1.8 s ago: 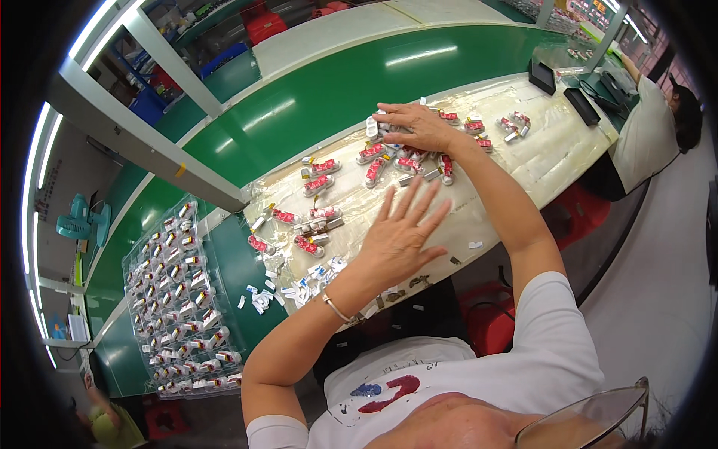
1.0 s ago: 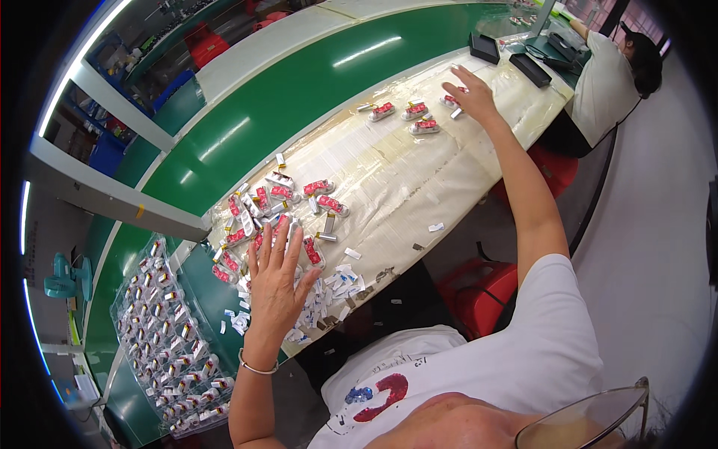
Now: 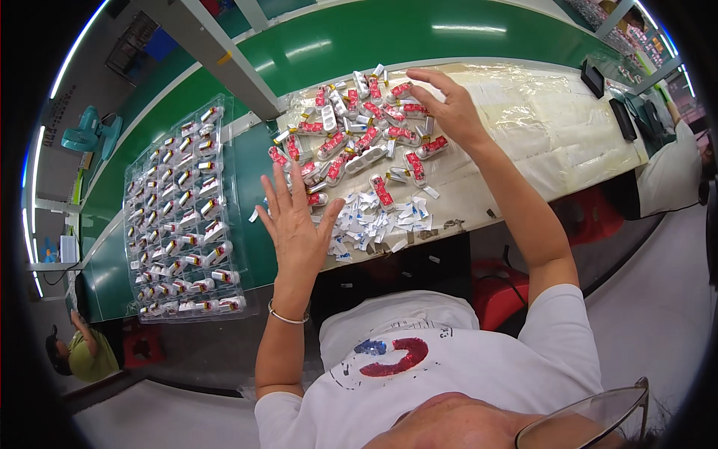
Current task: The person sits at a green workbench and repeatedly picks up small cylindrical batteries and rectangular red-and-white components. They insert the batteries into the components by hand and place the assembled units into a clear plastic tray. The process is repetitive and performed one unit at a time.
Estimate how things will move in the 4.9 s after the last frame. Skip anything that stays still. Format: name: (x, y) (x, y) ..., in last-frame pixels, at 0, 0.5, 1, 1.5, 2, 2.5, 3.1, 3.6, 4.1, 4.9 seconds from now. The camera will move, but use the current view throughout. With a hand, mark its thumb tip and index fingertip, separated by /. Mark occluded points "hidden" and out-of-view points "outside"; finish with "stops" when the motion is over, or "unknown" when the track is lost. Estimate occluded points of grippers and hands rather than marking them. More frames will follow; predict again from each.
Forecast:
red-and-white component with attached battery: (381, 192) (381, 192) (381, 192) (356, 188) (362, 227) (354, 233) (355, 231) (350, 229) (347, 226) (336, 227)
red-and-white component with attached battery: (414, 166) (415, 172) (399, 157) (347, 174) stops
left hand: (342, 201)/(295, 165) (315, 166)/(273, 139) (359, 200)/(358, 183) (336, 195)/(345, 181) (346, 223)/(347, 206) (337, 221)/(347, 220) (337, 217)/(345, 216) (332, 216)/(340, 213) (326, 216)/(335, 212) (316, 224)/(331, 195)
right hand: (414, 90)/(411, 76) (411, 187)/(408, 166) (412, 169)/(411, 157) (380, 214)/(363, 198) (356, 216)/(352, 204) (355, 218)/(357, 211) (360, 218)/(364, 213) (353, 218)/(356, 213) (349, 202)/(353, 198) (354, 213)/(344, 199)

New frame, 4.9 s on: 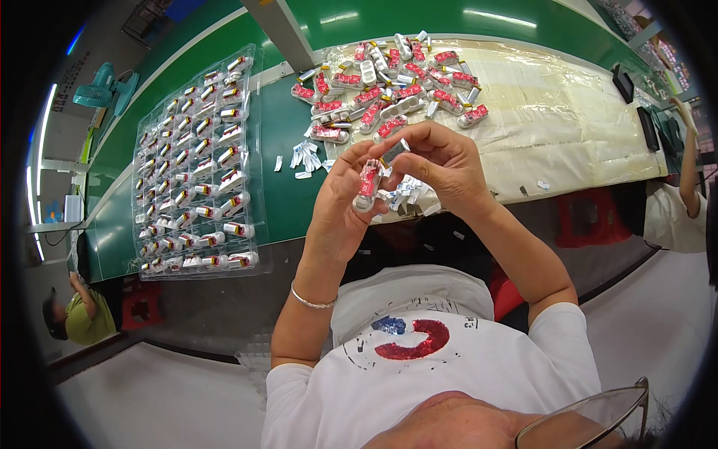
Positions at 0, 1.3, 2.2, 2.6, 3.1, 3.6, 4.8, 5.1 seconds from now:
red-and-white component with attached battery: (368, 184) (350, 173) (355, 177) (350, 182) (363, 191) (350, 183) (323, 160) (151, 137)
left hand: (356, 171)/(373, 145) (359, 182)/(345, 150) (360, 186)/(354, 156) (357, 184)/(351, 158) (369, 206)/(357, 181) (349, 193)/(339, 170) (302, 181)/(301, 156) (155, 139)/(152, 130)
right hand: (401, 163)/(390, 149) (379, 183)/(366, 156) (390, 186)/(368, 163) (384, 188)/(362, 162) (382, 210)/(378, 177) (371, 202)/(368, 168) (341, 169)/(330, 142) (356, 189)/(343, 177)

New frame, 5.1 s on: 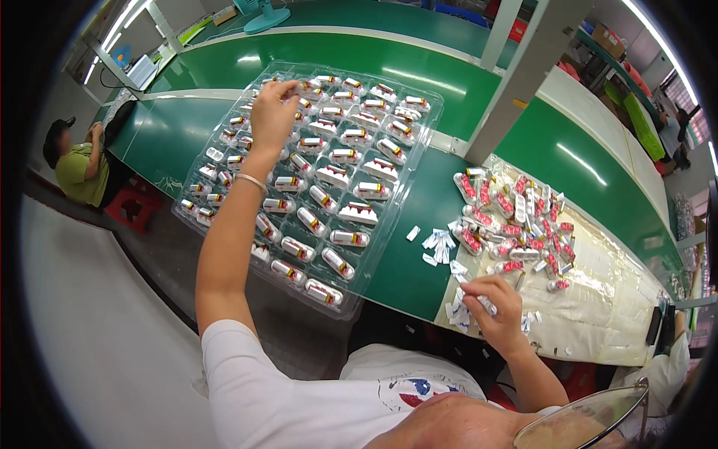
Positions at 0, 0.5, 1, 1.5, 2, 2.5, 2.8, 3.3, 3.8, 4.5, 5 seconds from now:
red-and-white component with attached battery: (291, 90) (305, 75) hidden hidden hidden hidden hidden hidden hidden hidden hidden
red-and-white component with attached battery: (508, 267) (508, 267) (508, 267) (501, 268) (489, 304) (473, 317) (477, 319) (475, 317) (473, 314) stops
left hand: (298, 96)/(300, 85) (295, 74)/(303, 70) (335, 88)/(342, 77) (495, 275)/(504, 261) (515, 298)/(511, 290) (500, 299)/(500, 304) (498, 303)/(495, 305) (496, 300)/(493, 302) (495, 298)/(491, 300) stops
right hand: (467, 299)/(466, 286) (463, 306)/(463, 296) (483, 303)/(486, 291) (515, 280)/(523, 270) (520, 307)/(530, 296) (518, 319)/(521, 313) (516, 316)/(520, 314) (512, 316)/(520, 314) stops

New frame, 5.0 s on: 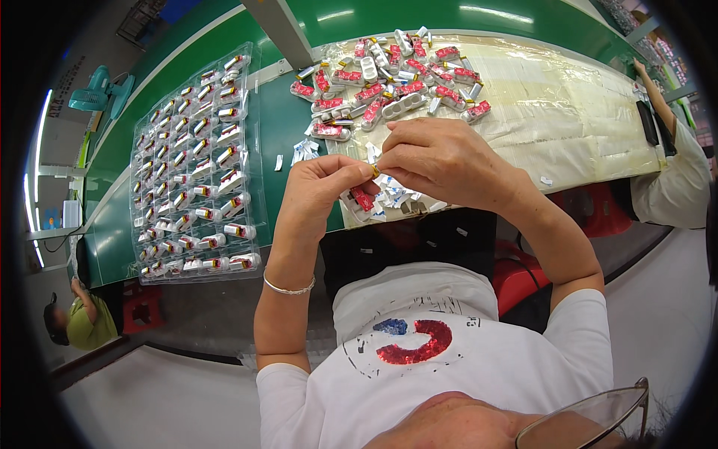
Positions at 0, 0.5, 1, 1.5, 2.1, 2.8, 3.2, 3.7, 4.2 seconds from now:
red-and-white component with attached battery: (362, 198) (363, 198) (376, 195) (367, 164) (368, 166) (357, 170) (356, 172) stops
left hand: (365, 168)/(371, 173) (365, 169)/(370, 171) (367, 167)/(381, 166) (376, 181)/(357, 135) (375, 178)/(368, 146) (365, 181)/(349, 146) (365, 183)/(349, 149) (363, 185)/(352, 151) (359, 188)/(346, 166)
right hand: (397, 173)/(404, 164) (398, 153)/(400, 147) (402, 165)/(388, 148) (405, 153)/(394, 134) (401, 155)/(389, 131) (396, 179)/(370, 154) (396, 181)/(370, 156) (401, 185)/(374, 157) (378, 193)/(365, 153)

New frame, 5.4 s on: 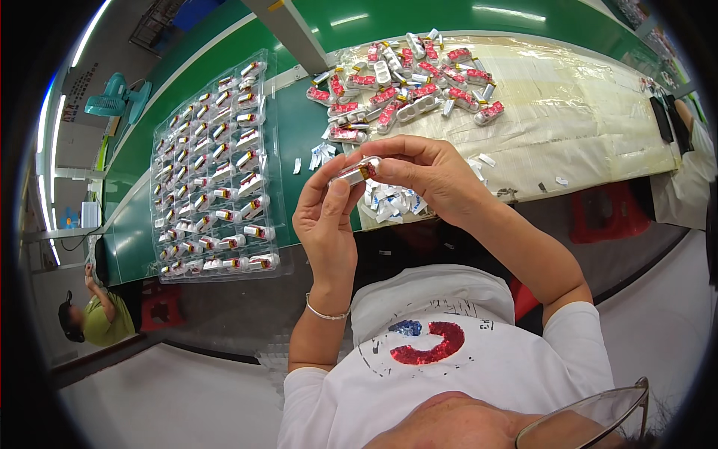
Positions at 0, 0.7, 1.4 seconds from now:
red-and-white component with attached battery: (358, 173) (363, 180) (369, 190)
left hand: (333, 182)/(337, 159) (347, 185)/(352, 168) (378, 207)/(363, 178)
right hand: (381, 166)/(365, 150) (377, 181)/(370, 161) (388, 199)/(377, 165)

